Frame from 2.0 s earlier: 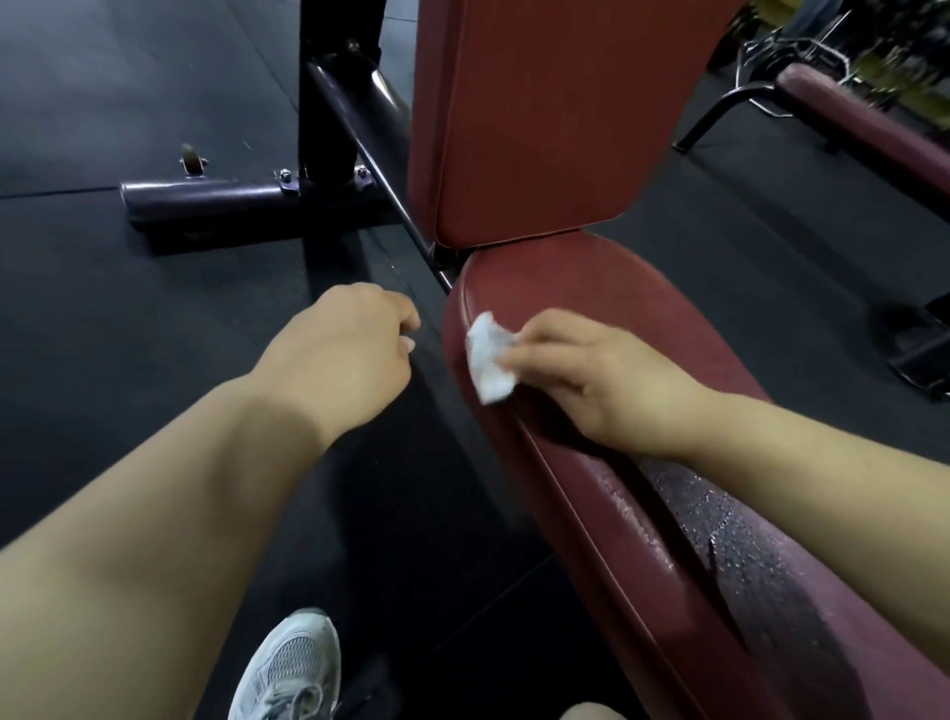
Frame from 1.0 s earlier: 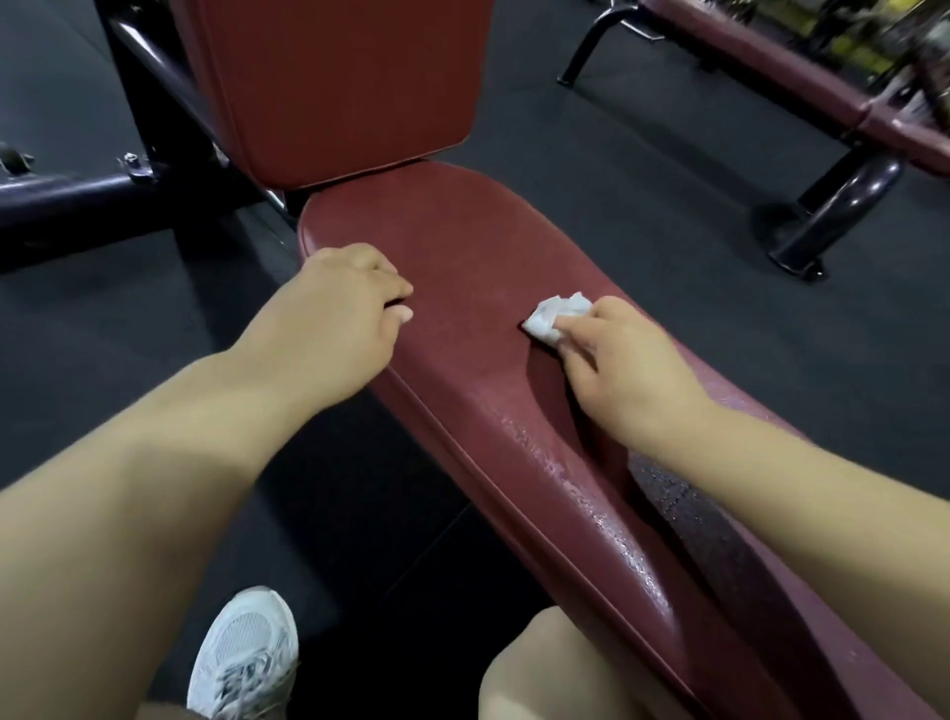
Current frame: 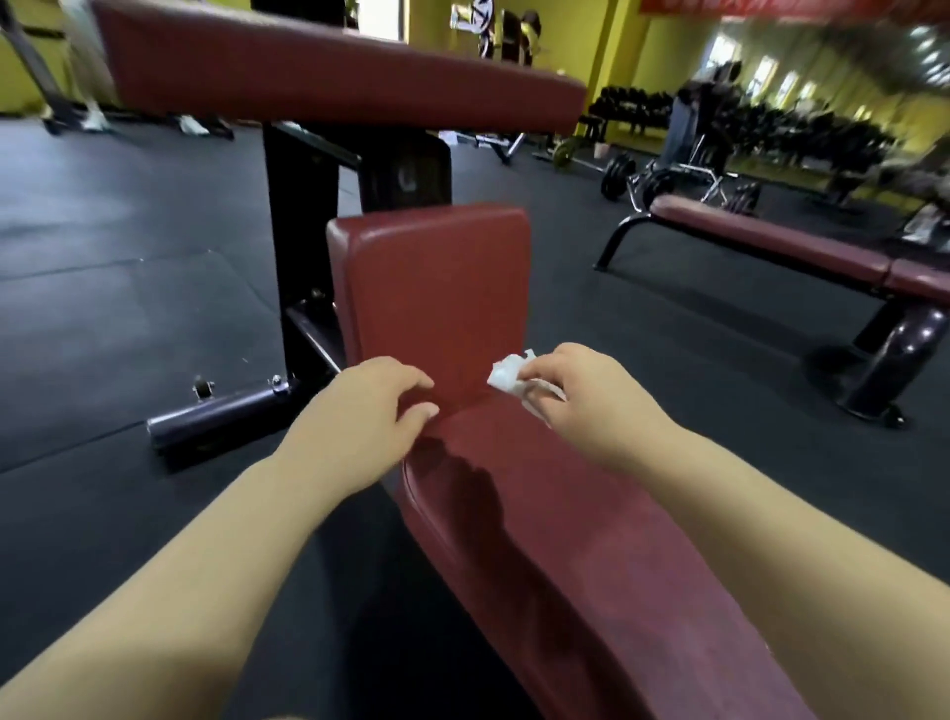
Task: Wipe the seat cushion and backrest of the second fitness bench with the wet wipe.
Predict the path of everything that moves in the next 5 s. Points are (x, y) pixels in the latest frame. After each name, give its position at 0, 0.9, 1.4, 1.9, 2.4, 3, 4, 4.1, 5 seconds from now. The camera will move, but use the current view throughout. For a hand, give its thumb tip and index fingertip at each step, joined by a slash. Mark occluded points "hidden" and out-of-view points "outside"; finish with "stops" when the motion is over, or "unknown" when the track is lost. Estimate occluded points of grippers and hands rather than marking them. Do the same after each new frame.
white wet wipe: (512, 374) (446, 199) (504, 197) (517, 204) (529, 212) (520, 379) (522, 254) (498, 251) (466, 315)
left hand: (437, 405)/(436, 381) (360, 252)/(338, 229) (424, 217)/(417, 212) (442, 219)/(435, 216) (460, 247)/(470, 240) (475, 236)/(472, 239) (362, 249)/(390, 226) (365, 249)/(391, 226) (373, 306)/(336, 256)
right hand: (526, 379)/(507, 375) (457, 199)/(451, 207) (517, 203)/(492, 194) (523, 275)/(504, 275) (538, 241)/(511, 225) (522, 376)/(515, 374) (516, 257)/(523, 239) (490, 269)/(501, 242) (469, 341)/(455, 333)

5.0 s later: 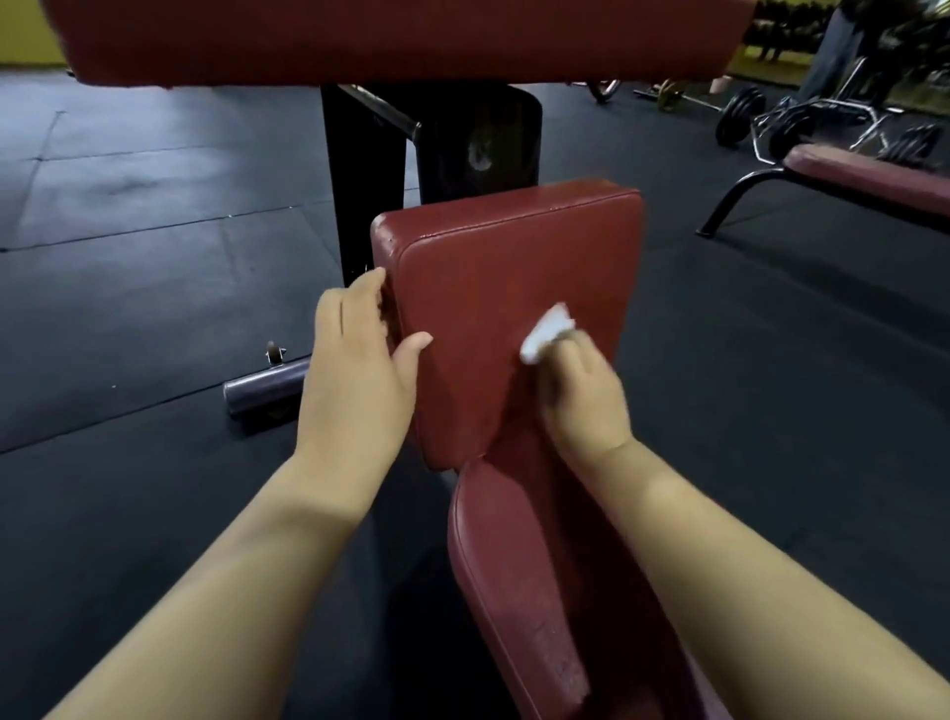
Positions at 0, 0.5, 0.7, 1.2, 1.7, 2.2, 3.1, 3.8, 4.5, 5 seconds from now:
white wet wipe: (546, 333) (451, 414) (598, 363) (491, 426) (484, 415) (395, 368) (377, 294) (427, 446) (574, 332) (615, 69)
left hand: (425, 331)/(381, 264) (426, 343)/(392, 331) (432, 365)/(400, 358) (428, 368)/(399, 364) (396, 388)/(400, 378) (349, 404)/(359, 408) (304, 438)/(287, 442) (339, 448)/(331, 448) (448, 309)/(442, 307) (394, 14)/(380, 66)
right hand: (547, 366)/(529, 357) (476, 436)/(454, 439) (597, 390)/(584, 379) (504, 454)/(494, 444) (491, 420)/(488, 423) (418, 388)/(394, 371) (382, 337)/(399, 352) (431, 491)/(460, 508) (602, 331)/(554, 317) (702, 19)/(591, 67)

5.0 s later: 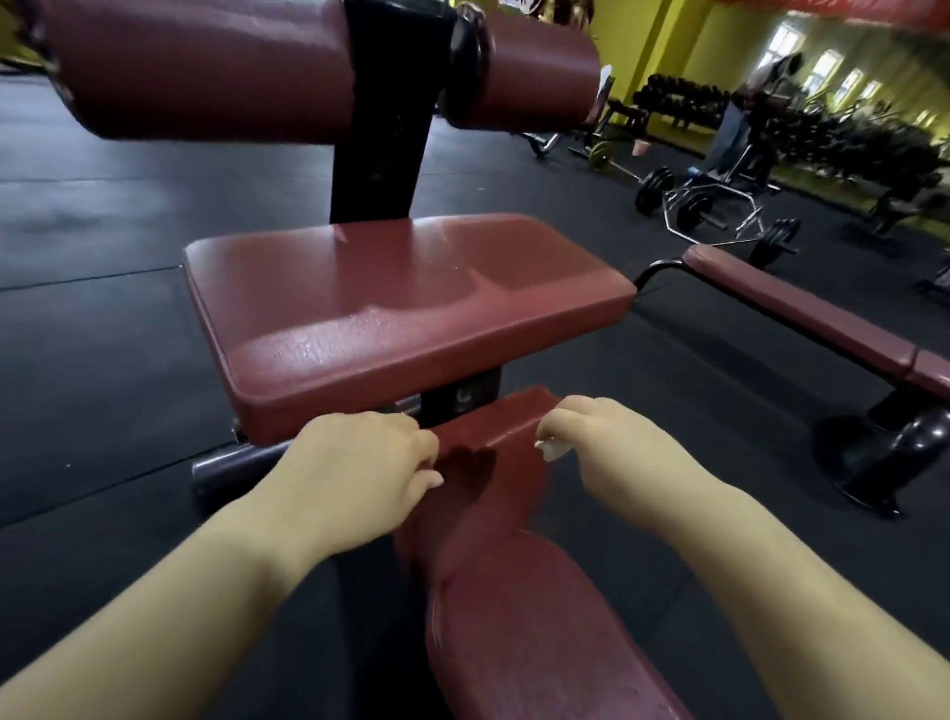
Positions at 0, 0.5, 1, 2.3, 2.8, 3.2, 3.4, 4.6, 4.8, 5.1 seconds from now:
white wet wipe: (551, 448) (444, 274) (316, 225) (348, 219) (376, 237) (369, 237) (302, 284) (362, 276) (538, 249) (342, 253)
left hand: (452, 465)/(435, 455) (317, 288)/(304, 310) (202, 269)/(196, 284) (201, 314)/(201, 304) (193, 315)/(200, 293) (192, 315)/(203, 296) (216, 314)/(213, 299) (309, 267)/(306, 264) (317, 267)/(301, 274) (320, 273)/(308, 258)
right hand: (590, 442)/(539, 437) (481, 278)/(458, 285) (334, 229)/(319, 226) (346, 222)/(344, 224) (376, 237)/(374, 247) (360, 238)/(351, 250) (292, 297)/(289, 293) (377, 288)/(356, 277) (540, 257)/(540, 262) (363, 269)/(331, 250)

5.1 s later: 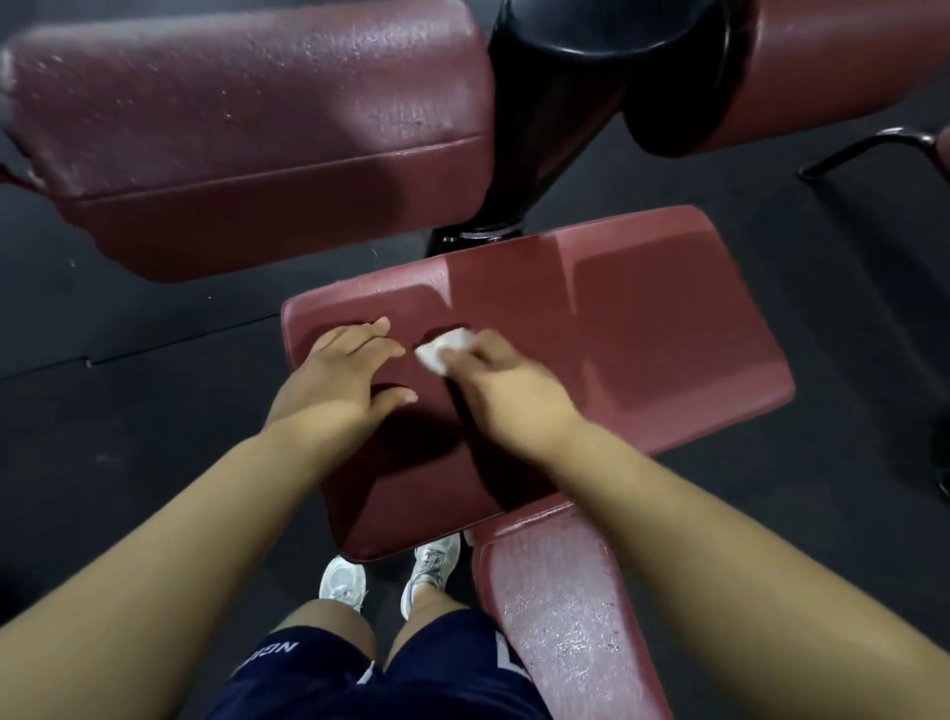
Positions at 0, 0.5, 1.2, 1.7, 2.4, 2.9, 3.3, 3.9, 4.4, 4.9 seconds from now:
white wet wipe: (442, 349) (423, 327) (668, 207) (706, 207) (623, 320) (661, 386) (701, 402) (598, 490) (759, 319) (720, 216)
left hand: (416, 388)/(406, 341) (409, 374)/(407, 346) (462, 338)/(451, 310) (537, 327)/(522, 284) (564, 361)/(555, 314) (556, 365)/(549, 316) (502, 412)/(513, 378) (477, 437)/(480, 407) (622, 348)/(624, 315) (674, 285)/(676, 245)
right hand: (462, 376)/(430, 341) (441, 349)/(408, 338) (675, 226)/(650, 217) (714, 218)/(699, 200) (635, 347)/(612, 322) (668, 412)/(649, 389) (681, 425)/(671, 406) (584, 498)/(577, 474) (757, 341)/(753, 316) (733, 243)/(706, 207)

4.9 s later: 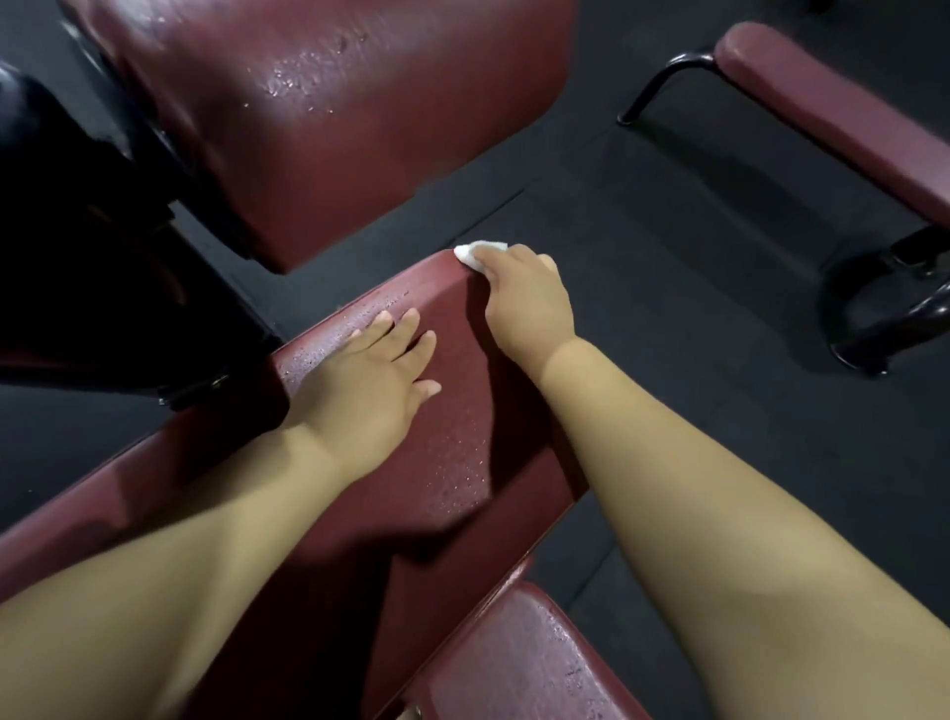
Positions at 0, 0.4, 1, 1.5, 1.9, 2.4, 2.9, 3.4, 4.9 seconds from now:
white wet wipe: (478, 254) (482, 267) (536, 309) (606, 385) (631, 444) (573, 511) (424, 685) outside outside
left hand: (439, 371)/(432, 314) (437, 367)/(433, 311) (435, 367)/(434, 314) (536, 467)/(556, 419) (530, 470)/(551, 422) (384, 644)/(401, 596) outside outside outside
right hand: (504, 280)/(460, 248) (498, 289)/(477, 307) (561, 329)/(527, 324) (628, 428)/(596, 393) (619, 481)/(599, 445) (553, 545)/(548, 526) outside/(394, 718) outside outside

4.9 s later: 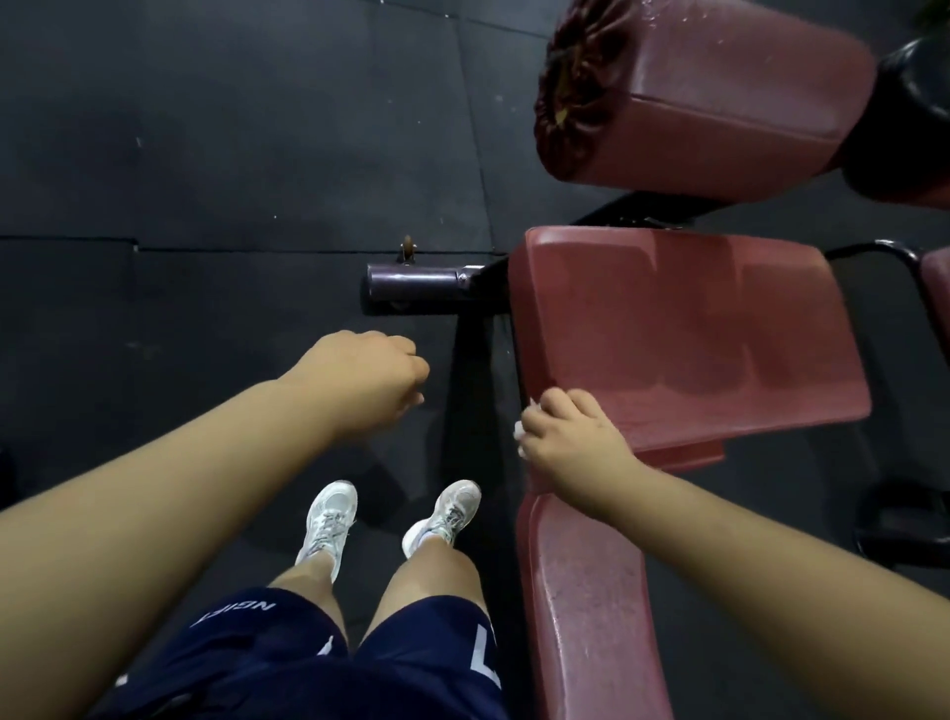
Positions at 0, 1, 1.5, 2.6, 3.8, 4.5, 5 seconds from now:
white wet wipe: (521, 434) (505, 267) hidden hidden (885, 283) (853, 121) (877, 105)
left hand: (429, 382)/(424, 370) (426, 340)/(417, 330) (497, 336)/(487, 329) (709, 313)/(703, 277) (837, 284)/(817, 260) (741, 58)/(780, 32) (742, 42)/(778, 29)
right hand: (546, 445)/(546, 448) (517, 307)/(530, 328) (497, 233)/(529, 238) (747, 229)/(727, 238) (878, 294)/(865, 293) (830, 132)/(849, 112) (859, 123)/(878, 93)

